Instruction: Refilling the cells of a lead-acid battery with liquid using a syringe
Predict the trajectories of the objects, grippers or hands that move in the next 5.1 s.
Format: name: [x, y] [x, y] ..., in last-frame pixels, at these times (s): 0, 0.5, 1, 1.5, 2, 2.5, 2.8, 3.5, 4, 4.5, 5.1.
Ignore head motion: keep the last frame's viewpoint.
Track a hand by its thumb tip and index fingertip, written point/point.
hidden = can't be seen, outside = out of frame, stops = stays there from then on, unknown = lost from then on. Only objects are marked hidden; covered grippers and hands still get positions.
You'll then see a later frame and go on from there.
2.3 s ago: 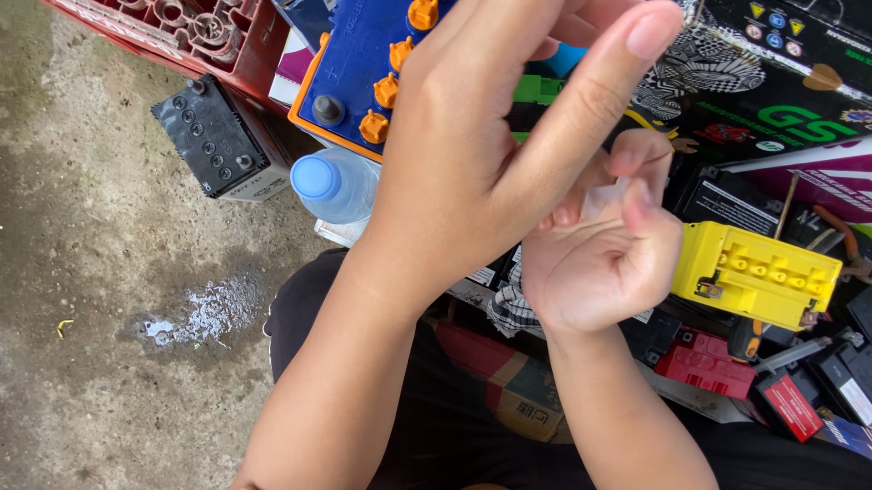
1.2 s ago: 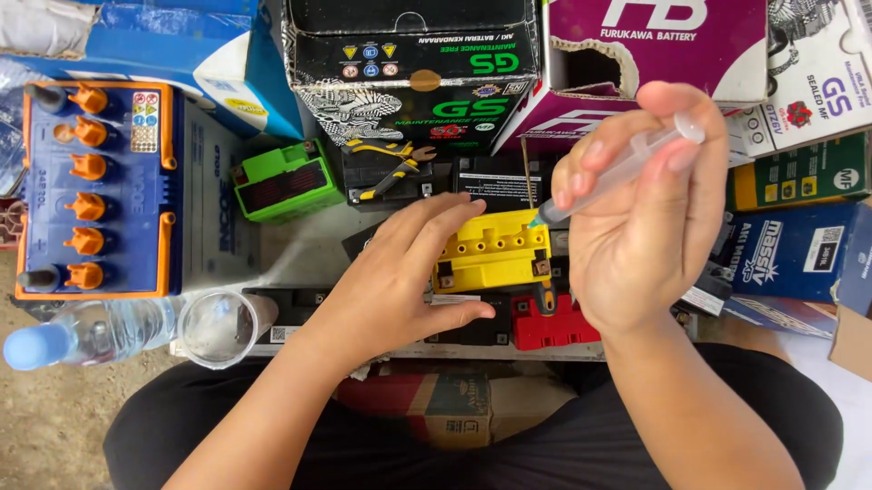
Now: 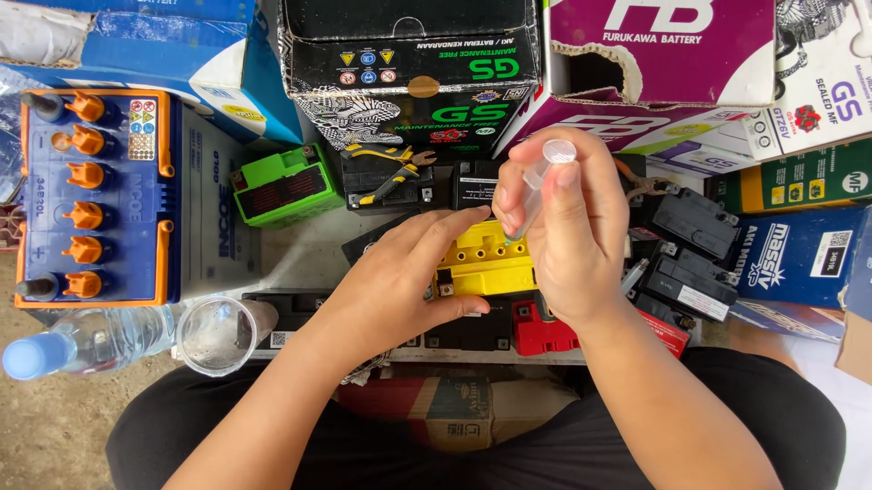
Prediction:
clear plastic syringe: [535, 191] [536, 186] [516, 210] [553, 187] [558, 176] [580, 175] [637, 180] [597, 173] [655, 182] [666, 203] [578, 176]
syringe needle with green hub: [507, 242] hidden hidden hidden [499, 241] [502, 236] [532, 235] [529, 236] [541, 234] [541, 238] [527, 238]
right hand: [566, 168]/[522, 157] [557, 171]/[520, 170] [529, 213]/[500, 200] [586, 174]/[542, 178] [596, 160]/[547, 168] [627, 165]/[578, 159] [694, 175]/[633, 158] [639, 160]/[586, 162] [753, 171]/[657, 167] [713, 163]/[663, 178] [620, 156]/[573, 133]

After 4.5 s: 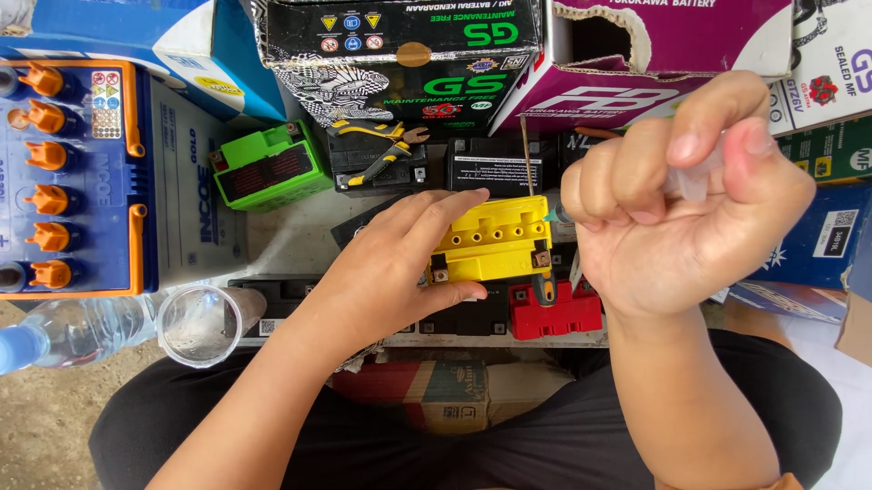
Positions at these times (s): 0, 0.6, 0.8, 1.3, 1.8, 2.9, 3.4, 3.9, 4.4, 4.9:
clear plastic syringe: [688, 177] [590, 149] [602, 142] [651, 153] [638, 328] [559, 436] [532, 438] [542, 441] [530, 442] [514, 434]
syringe needle with green hub: [548, 218] [532, 218] [540, 218] [535, 207] [471, 275] [465, 354] [466, 356] [482, 360] [476, 360] [461, 356]
left hand: [482, 293]/[482, 190] [482, 295]/[484, 193] [482, 296]/[484, 193] [481, 294]/[480, 196] [460, 280]/[508, 249] [484, 386]/[511, 374] [481, 384]/[494, 377] [500, 398]/[511, 382] [490, 402]/[509, 386] [469, 390]/[490, 371]
right hand: [745, 130]/[686, 150] [637, 126]/[585, 102] [646, 128]/[586, 109] [704, 147]/[665, 96] [752, 406]/[788, 361] outside/[592, 425] [533, 476]/[553, 449] outside/[564, 436] outside/[550, 449] outside/[560, 453]

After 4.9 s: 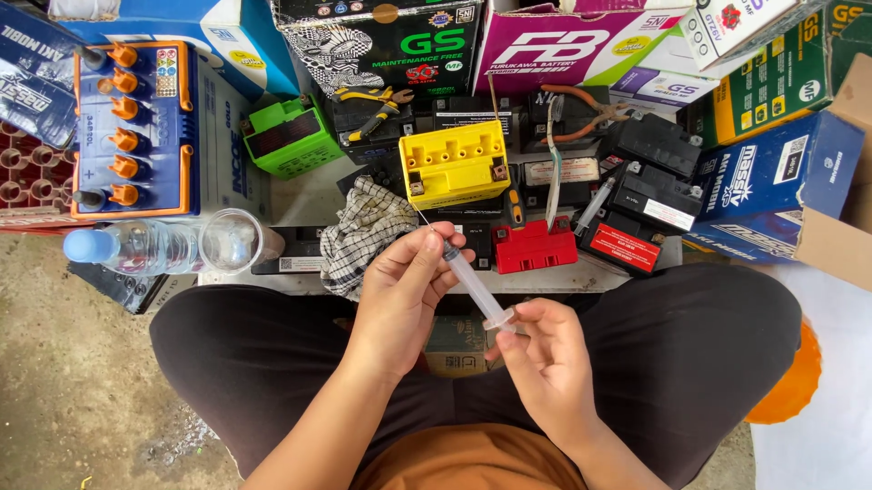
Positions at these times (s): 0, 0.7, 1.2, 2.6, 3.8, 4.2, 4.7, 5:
clear plastic syringe: [474, 286] [473, 286] [471, 292] [483, 296] [492, 301] [488, 304] [488, 297] [483, 298]
syringe needle with green hub: [428, 223] [437, 218] [434, 214] [450, 209] [463, 222] [454, 226] [459, 222] [451, 221]
left hand: [434, 242]/[452, 232] [462, 269]/[490, 254] [458, 266]/[484, 263] [468, 263]/[499, 257] [464, 257]/[496, 241] [459, 254]/[480, 245] [480, 274]/[501, 252] [473, 270]/[491, 254]
right hand: [502, 343]/[516, 308] [497, 335]/[515, 294] [492, 351]/[526, 303] [504, 363]/[535, 328] [503, 356]/[512, 316] [500, 360]/[504, 325] [497, 353]/[514, 311] [496, 360]/[533, 314]

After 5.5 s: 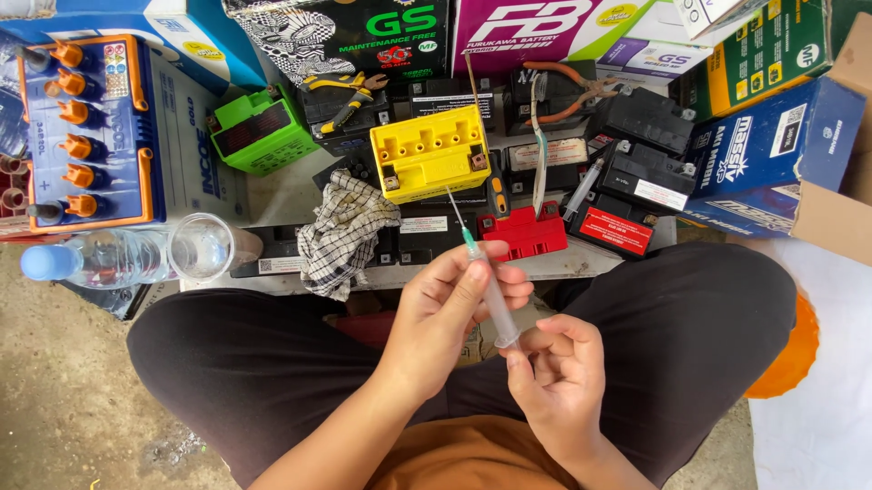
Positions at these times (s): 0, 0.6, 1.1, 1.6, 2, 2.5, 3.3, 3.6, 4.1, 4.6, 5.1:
clear plastic syringe: [493, 299] [538, 305] [699, 347] [815, 426] [779, 406] [756, 372] hidden hidden [729, 364] [726, 365] [768, 377]
syringe needle with green hub: [459, 216] [526, 217] [729, 268] outside [828, 344] [782, 340] [736, 345] [725, 347] [716, 338] [717, 338] hidden
left hand: [480, 270]/[503, 251] [539, 274]/[562, 261] [733, 296]/[741, 305] outside/[871, 401] [828, 364]/[803, 359] [780, 353]/[756, 347] [728, 350]/[723, 359] [715, 349]/[712, 361] [713, 340]/[702, 346] [712, 338]/[708, 348] [779, 399]/[765, 406]
right hand: [512, 364]/[544, 325] [540, 371]/[572, 333] [652, 408]/[704, 388] [744, 453]/[774, 447] [748, 427]/[761, 425] [754, 381]/[758, 384] [734, 360]/[724, 369] [733, 359]/[726, 369] [731, 362]/[732, 377] [725, 374]/[732, 389] [723, 393]/[742, 400]

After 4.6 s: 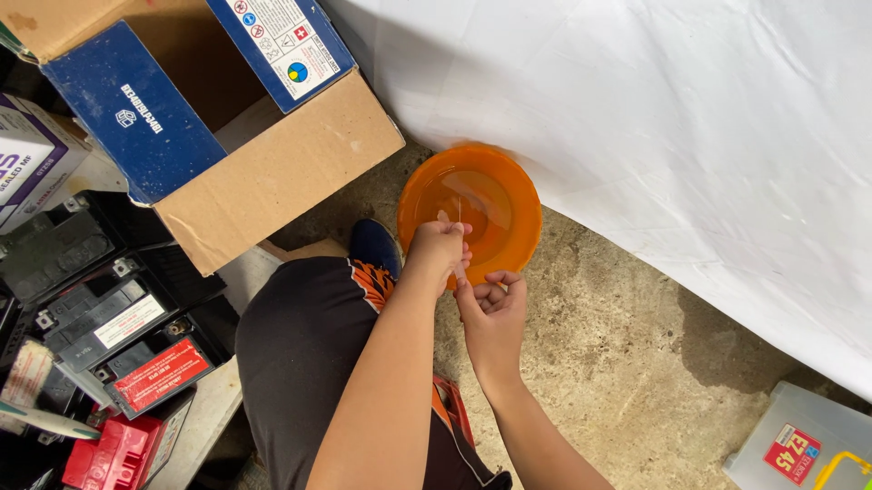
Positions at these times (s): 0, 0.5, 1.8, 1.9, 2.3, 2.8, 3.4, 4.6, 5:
clear plastic syringe: [459, 269] [483, 250] [479, 291] [477, 293] [476, 306] [486, 328] [479, 322] [476, 314] [477, 311]
syringe needle with green hub: [459, 212] hidden [468, 214] [470, 217] [462, 228] [468, 249] [472, 250] stops
left hand: [454, 221]/[467, 225] [501, 273]/[510, 275] [471, 241]/[487, 238] [472, 240]/[487, 240] [461, 239]/[472, 238] [464, 245]/[476, 249] [467, 250]/[478, 254] [469, 257]/[478, 262] [469, 258]/[479, 264]
right hand: [463, 282]/[488, 278] [470, 317]/[501, 280] [488, 345]/[489, 309] [485, 347]/[481, 312] [480, 368]/[496, 310] [489, 427]/[497, 316] [473, 402]/[489, 319] [465, 375]/[482, 321] [468, 358]/[481, 325]

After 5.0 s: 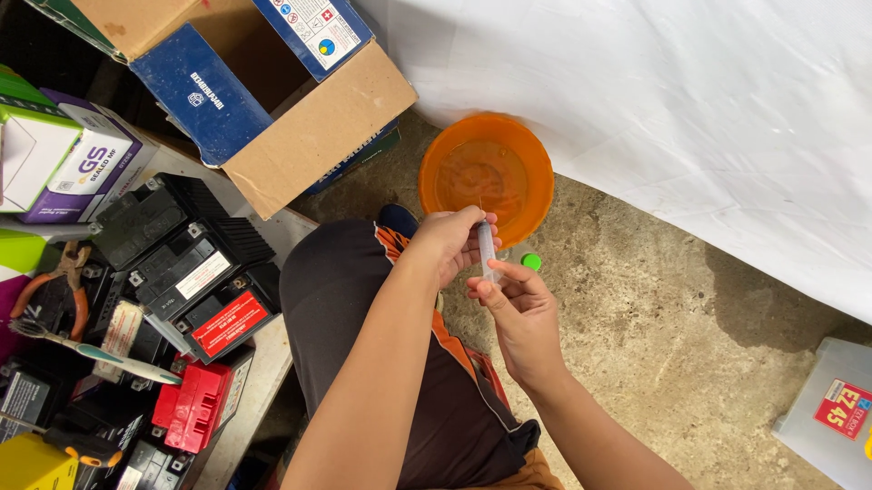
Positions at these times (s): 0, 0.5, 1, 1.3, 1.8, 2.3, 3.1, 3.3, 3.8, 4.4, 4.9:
clear plastic syringe: [488, 253] [482, 247] [301, 374] outside outside outside outside outside outside outside outside
syringe needle with green hub: [481, 201] [464, 176] [243, 292] [129, 481] outside outside outside outside outside outside outside
left hand: [479, 211]/[489, 217] [464, 193]/[479, 194] [225, 355]/[244, 330] outside outside outside outside outside outside outside outside
right hand: [480, 286]/[490, 259] [476, 296]/[485, 271] [348, 418]/[352, 394] outside/[266, 489] outside outside outside outside outside outside outside

